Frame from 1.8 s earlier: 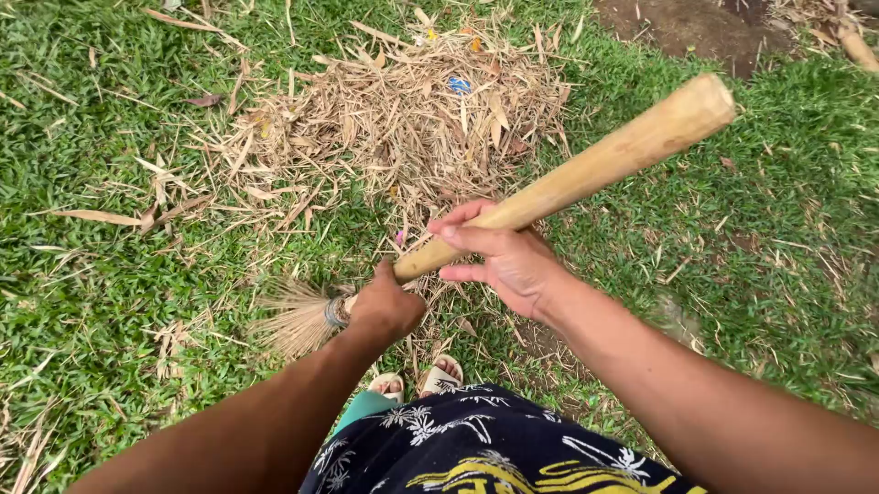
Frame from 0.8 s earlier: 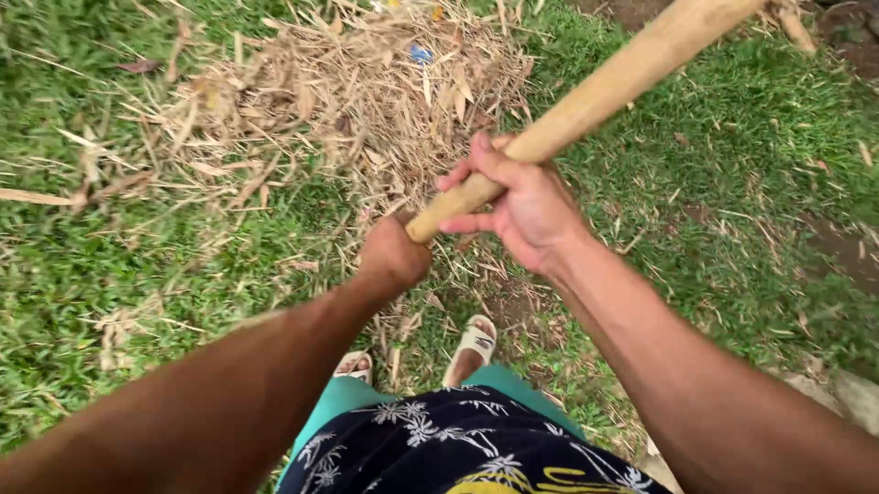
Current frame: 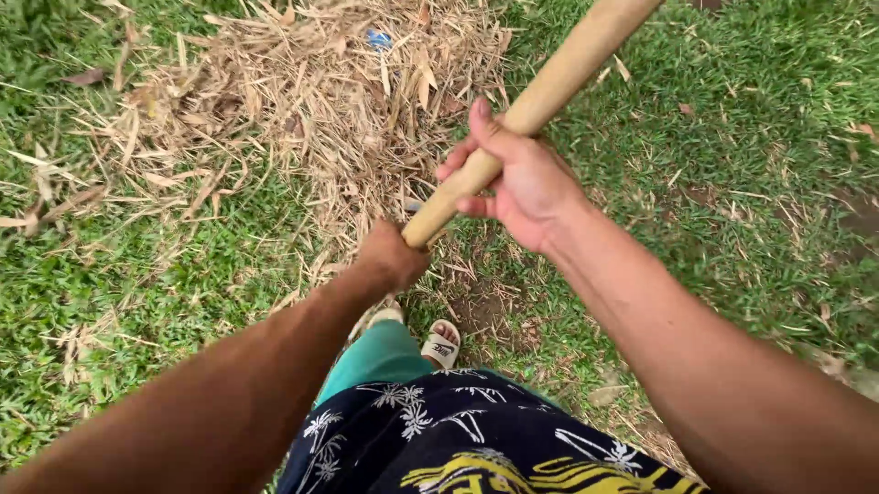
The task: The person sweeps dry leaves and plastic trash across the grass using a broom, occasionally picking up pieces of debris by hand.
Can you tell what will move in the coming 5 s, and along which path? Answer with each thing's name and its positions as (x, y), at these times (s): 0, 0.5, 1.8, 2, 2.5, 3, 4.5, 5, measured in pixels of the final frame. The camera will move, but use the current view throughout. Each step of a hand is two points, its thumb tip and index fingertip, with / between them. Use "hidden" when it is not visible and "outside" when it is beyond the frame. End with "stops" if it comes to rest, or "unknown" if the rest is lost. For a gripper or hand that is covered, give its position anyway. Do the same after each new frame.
stick broom with wooden handle: (437, 210) (507, 79) (515, 163) (630, 131) (633, 209) (636, 110) outside (642, 24)
left hand: (421, 256)/(406, 244) (495, 121)/(484, 115) (493, 209)/(470, 208) (580, 158)/(574, 139) (596, 246)/(568, 242) (605, 137)/(584, 127) (576, 29)/(567, 18) (594, 80)/(579, 73)
right hand: (487, 99)/(469, 143) outside (566, 55)/(557, 89) (754, 61)/(735, 78) (733, 81)/(713, 106) outside/(775, 8) outside outside

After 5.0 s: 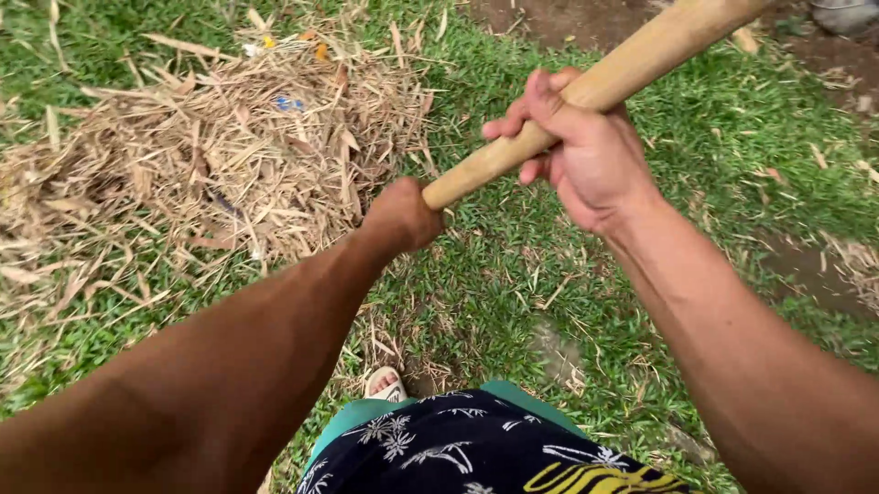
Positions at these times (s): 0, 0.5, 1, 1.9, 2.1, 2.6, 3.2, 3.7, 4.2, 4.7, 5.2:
stick broom with wooden handle: (464, 177) (470, 168) (535, 4) outside outside outside outside outside outside outside outside
left hand: (440, 217)/(428, 204) (440, 214)/(430, 210) (504, 69)/(496, 61) outside outside outside outside outside outside outside outside
right hand: (539, 76)/(531, 106) (575, 6)/(543, 70) outside outside outside outside outside outside outside outside outside

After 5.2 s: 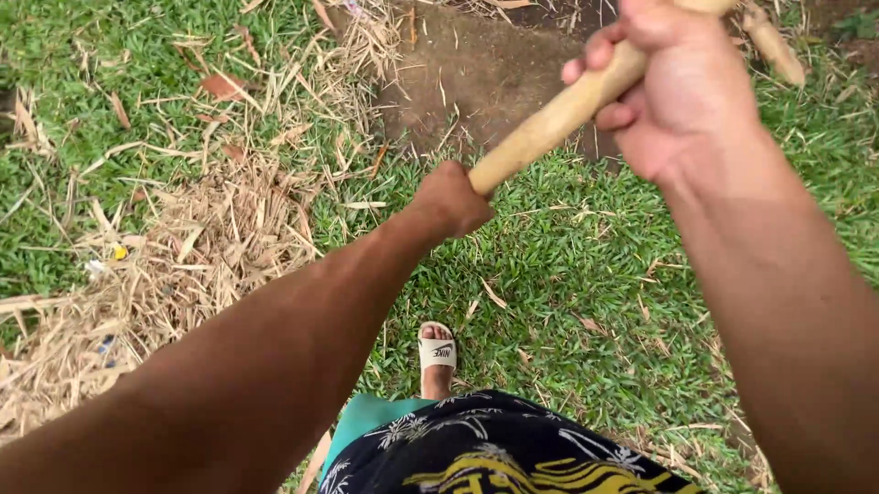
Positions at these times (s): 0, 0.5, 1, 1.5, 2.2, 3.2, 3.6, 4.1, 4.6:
stick broom with wooden handle: (508, 155) (472, 64) (315, 300) (219, 327) outside outside outside outside outside
left hand: (481, 202)/(468, 193) (454, 92)/(455, 58) (327, 343)/(315, 324) (229, 352)/(241, 321) outside outside outside outside outside
right hand: (632, 4)/(627, 21) outside (281, 113)/(309, 163) (233, 83)/(281, 177) outside unknown

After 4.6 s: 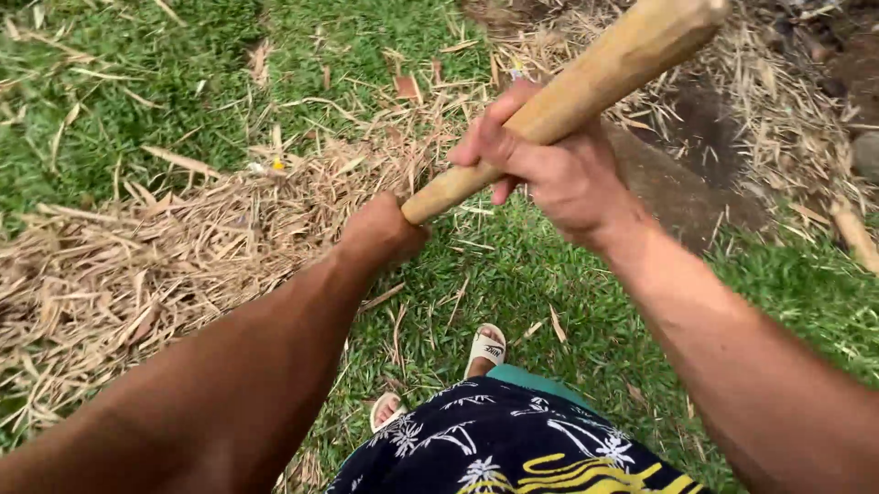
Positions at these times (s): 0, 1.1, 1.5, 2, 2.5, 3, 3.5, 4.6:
stick broom with wooden handle: (439, 193) (602, 131) (491, 215) (450, 269) (676, 173) (763, 199) (778, 174) (736, 62)
left hand: (427, 235)/(399, 225) (581, 176)/(543, 169) (482, 261)/(440, 258) (443, 316)/(406, 313) (633, 208)/(613, 195) (710, 219)/(698, 208) (728, 209)/(699, 203) (695, 105)/(681, 101)
right hand: (483, 126)/(482, 142) (832, 31)/(790, 77) (636, 54)/(599, 96) (474, 209)/(469, 223) (821, 91)/(779, 113) (869, 169)/(841, 175) outside/(873, 121) outside/(793, 11)

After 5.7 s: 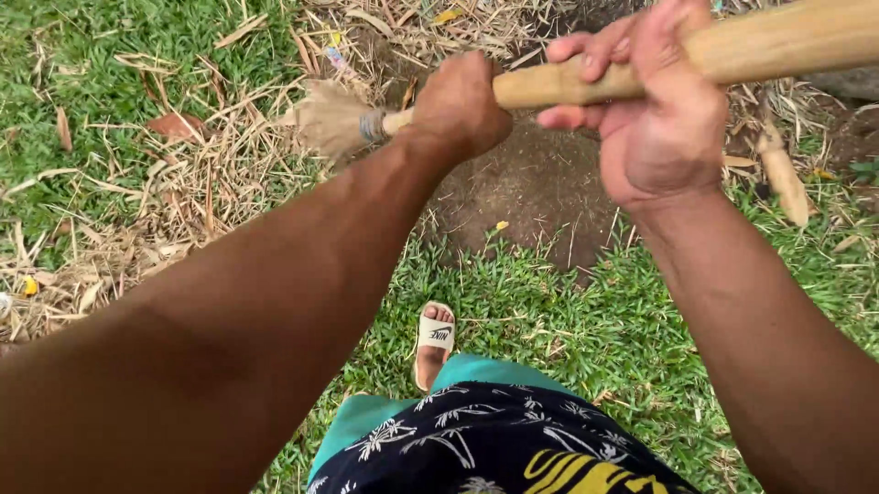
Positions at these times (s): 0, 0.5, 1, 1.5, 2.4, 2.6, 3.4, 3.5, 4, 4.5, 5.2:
stick broom with wooden handle: (529, 85) (420, 101) outside outside outside outside outside outside outside outside outside
left hand: (494, 115)/(495, 94) (405, 154)/(385, 144) outside outside outside outside outside outside outside outside outside
right hand: (663, 25)/(624, 58) outside outside outside outside outside outside outside outside outside outside

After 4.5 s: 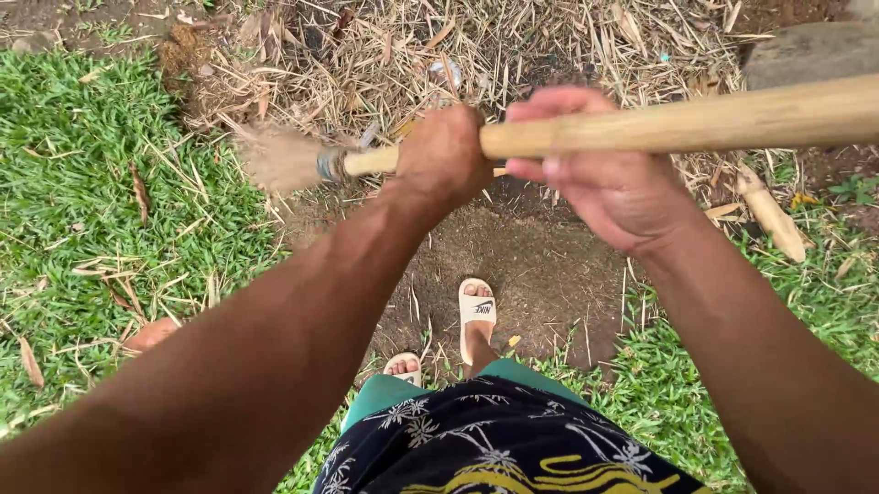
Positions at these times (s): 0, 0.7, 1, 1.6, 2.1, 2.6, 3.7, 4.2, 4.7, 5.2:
stick broom with wooden handle: (519, 139) (493, 262) (500, 263) (437, 369) (504, 190) (515, 296) (544, 243) (574, 308) outside outside
left hand: (480, 158)/(481, 148) (448, 267)/(435, 252) (390, 317)/(357, 298) (350, 440)/(308, 436) (326, 431)/(290, 421) (372, 379)/(331, 387) (528, 404)/(488, 413) outside outside outside
right hand: (554, 148)/(546, 100) (488, 249)/(492, 271) (503, 262)/(503, 271) (473, 387)/(428, 373) (525, 212)/(502, 187) (539, 312)/(502, 297) (560, 249)/(555, 246) (601, 317)/(580, 310) outside outside

